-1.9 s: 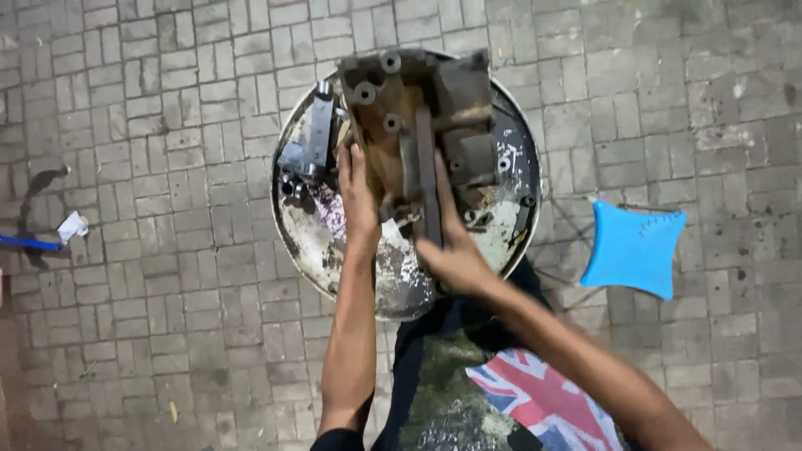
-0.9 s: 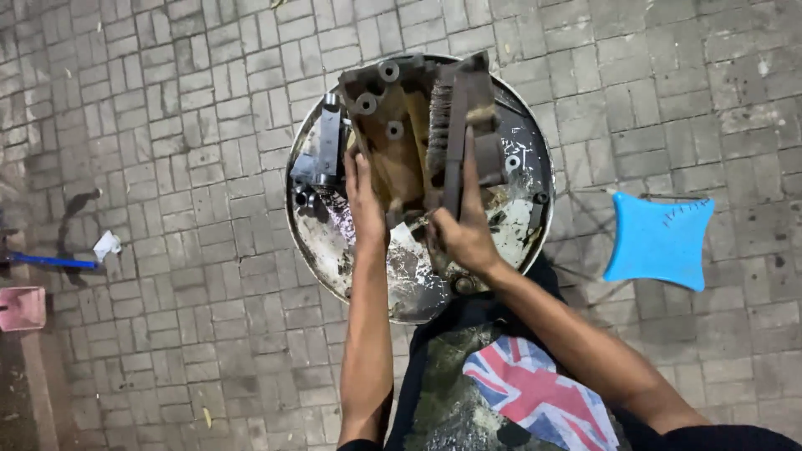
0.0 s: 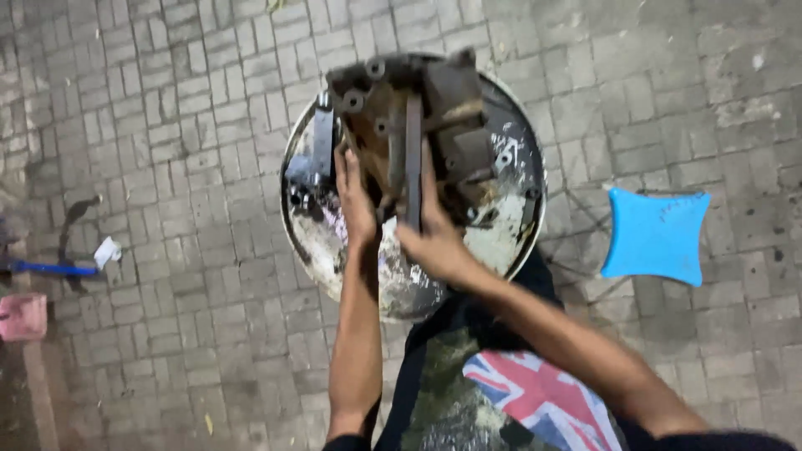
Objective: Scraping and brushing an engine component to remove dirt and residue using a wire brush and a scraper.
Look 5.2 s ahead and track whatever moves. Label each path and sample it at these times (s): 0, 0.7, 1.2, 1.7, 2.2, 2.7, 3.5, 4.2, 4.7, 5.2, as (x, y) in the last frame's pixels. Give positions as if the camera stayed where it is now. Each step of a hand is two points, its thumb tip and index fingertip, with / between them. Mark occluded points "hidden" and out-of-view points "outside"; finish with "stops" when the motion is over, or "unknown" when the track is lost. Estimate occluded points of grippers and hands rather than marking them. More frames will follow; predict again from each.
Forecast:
wire brush: (411, 160) (410, 138) (414, 145) (411, 167) (410, 167) (407, 130) (449, 165) (385, 151) (414, 148) (427, 143)
left hand: (345, 153)/(339, 149) (352, 142)/(342, 135) (358, 129)/(344, 131) (341, 147)/(329, 151) (346, 145)/(335, 148) (353, 142)/(341, 138) (357, 212)/(354, 183) (375, 214)/(382, 191) (373, 203)/(366, 184) (375, 200)/(366, 181)
right hand: (385, 196)/(413, 116) (386, 196)/(417, 115) (397, 204)/(421, 127) (390, 232)/(422, 142) (390, 225)/(418, 130) (389, 197)/(412, 110) (486, 186)/(484, 152) (421, 157)/(433, 137) (459, 161)/(454, 131) (467, 153)/(455, 126)

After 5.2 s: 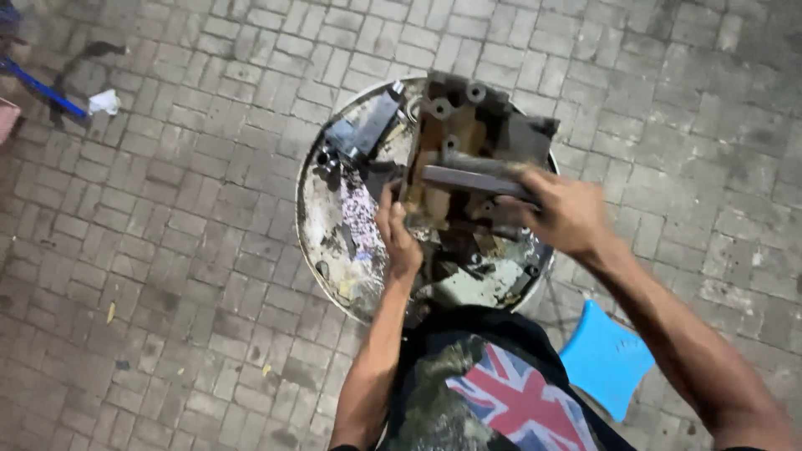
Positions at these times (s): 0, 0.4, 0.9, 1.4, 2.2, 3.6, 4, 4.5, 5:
wire brush: (479, 179) (470, 174) (435, 168) (467, 178) (458, 177) (451, 202) (434, 171) (441, 177) (429, 141)
rusty metal engine block: (477, 157) (476, 157) (477, 158) (475, 159) (468, 159) (441, 163) (442, 161) (448, 155) (448, 157)
left hand: (401, 202)/(401, 180) (404, 203)/(411, 177) (402, 197)/(400, 171) (402, 195)/(397, 180) (400, 202)/(410, 181) (392, 208)/(406, 181) (412, 211)/(417, 181) (410, 207)/(417, 178) (401, 204)/(407, 173)
right hand: (508, 207)/(512, 179) (494, 199)/(504, 177) (459, 195)/(475, 182) (485, 208)/(495, 185) (466, 207)/(494, 206) (461, 244)/(467, 258) (437, 212)/(449, 221) (438, 212)/(449, 225) (434, 184)/(452, 190)

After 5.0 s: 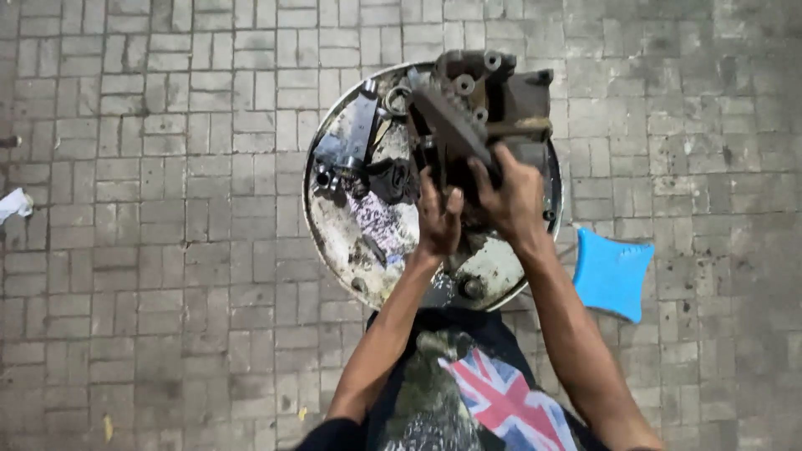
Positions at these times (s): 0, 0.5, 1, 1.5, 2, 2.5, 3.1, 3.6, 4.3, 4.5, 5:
wire brush: (454, 125) (487, 156) (454, 124) (481, 147) (460, 129) (465, 137) (446, 115) (472, 178) (453, 114) (496, 149) (516, 144)
left hand: (454, 191)/(440, 162) (454, 195)/(442, 165) (456, 195)/(444, 168) (454, 188)/(444, 161) (454, 196)/(444, 170) (453, 185)/(444, 158) (456, 180)/(434, 154) (467, 190)/(457, 157) (456, 189)/(447, 160) stops
right hand: (472, 164)/(489, 164) (503, 183)/(516, 200) (471, 157)/(490, 169) (494, 180)/(514, 193) (476, 159)/(498, 166) (482, 161)/(501, 175) (456, 143)/(477, 157) (492, 209)/(504, 226) (470, 148)/(492, 165) (519, 167)/(529, 193) (539, 190)/(551, 149)

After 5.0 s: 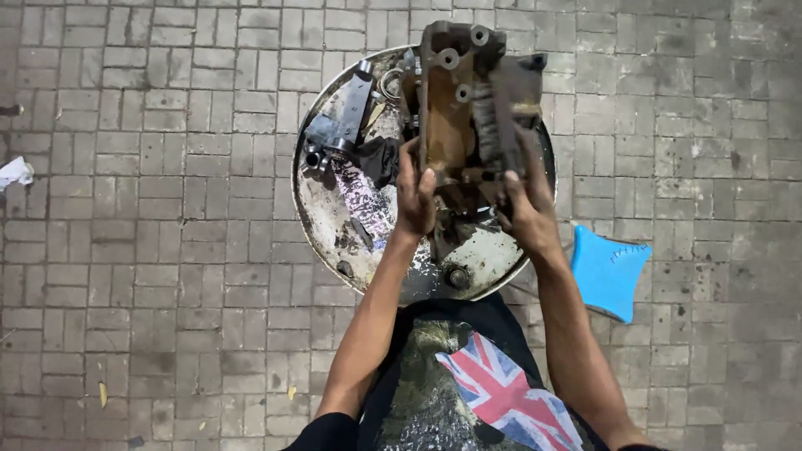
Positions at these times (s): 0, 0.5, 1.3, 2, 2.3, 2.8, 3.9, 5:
wire brush: (501, 132) (500, 100) (515, 87) (498, 85) (529, 101) (492, 87) (523, 94) (554, 139)
left hand: (434, 176)/(431, 145) (428, 170)/(417, 140) (402, 167)/(397, 153) (416, 153)/(409, 139) (422, 152)/(415, 139) (423, 149)/(419, 140) (428, 144)/(425, 133) (412, 220)/(399, 191)
right hand: (522, 180)/(536, 139) (494, 144)/(511, 99) (551, 114)/(530, 83) (535, 120)/(520, 89) (553, 127)/(536, 98) (528, 115)/(508, 88) (553, 117)/(529, 87) (587, 158)/(565, 132)

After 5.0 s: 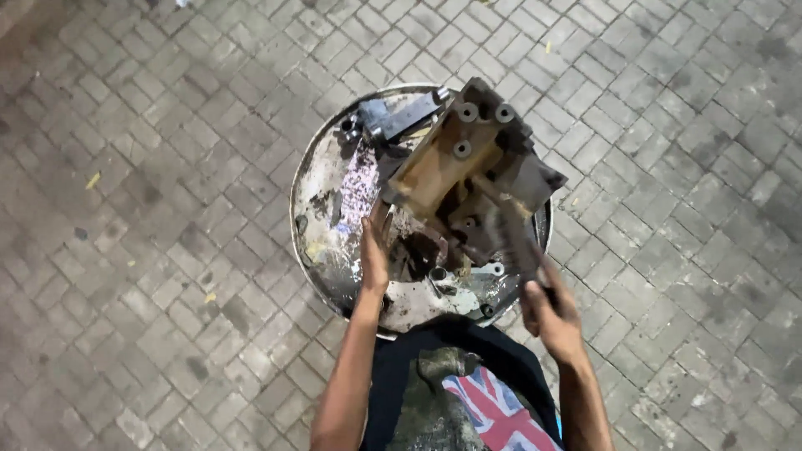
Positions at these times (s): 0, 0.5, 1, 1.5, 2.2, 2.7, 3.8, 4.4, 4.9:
wire brush: (520, 248) (611, 222) (631, 218) (608, 205) (532, 298) (463, 305) (451, 299) stops
dirty grey rag: (407, 257) (407, 257) (407, 257) (407, 257) (407, 257) (380, 240) (437, 134) (441, 119) (435, 115)
left hand: (358, 214)/(377, 191) (385, 239)/(398, 220) (366, 243)/(378, 217) (380, 245)/(370, 239) (356, 249)/(357, 246) (364, 240)/(364, 234) (425, 160)/(439, 151) (413, 141)/(444, 124) (429, 159)/(434, 143)
right hand: (533, 284)/(534, 249) (605, 257)/(625, 219) (621, 253)/(647, 220) (603, 244)/(630, 206) (551, 318)/(538, 291) (474, 323)/(468, 303) (466, 316)/(479, 307) (472, 313)/(471, 294) (472, 309)/(471, 289)

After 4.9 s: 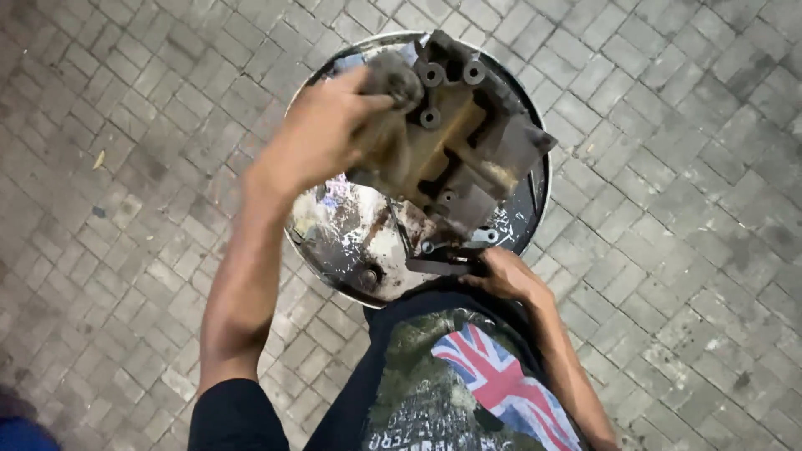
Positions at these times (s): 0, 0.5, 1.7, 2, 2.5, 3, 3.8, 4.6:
wire brush: (444, 266) (449, 266) (449, 271) (451, 276) (460, 280) (464, 282) (476, 284) (471, 296)
dirty grey rag: (392, 83) (406, 75) (384, 133) (384, 144) (404, 235) (382, 125) (374, 120) (438, 254)
left hand: (388, 135)/(394, 116) (382, 112)/(407, 94) (348, 165)/(354, 165) (357, 171)/(359, 163) (401, 243)/(395, 239) (348, 165)/(384, 124) (380, 168)/(389, 158) (416, 266)/(447, 245)
right hand: (460, 280)/(461, 259) (462, 282)/(460, 260) (462, 287)/(465, 268) (455, 295)/(460, 275) (472, 298)/(470, 281) (481, 298)/(471, 267) (488, 298)/(478, 273) (485, 314)/(477, 287)

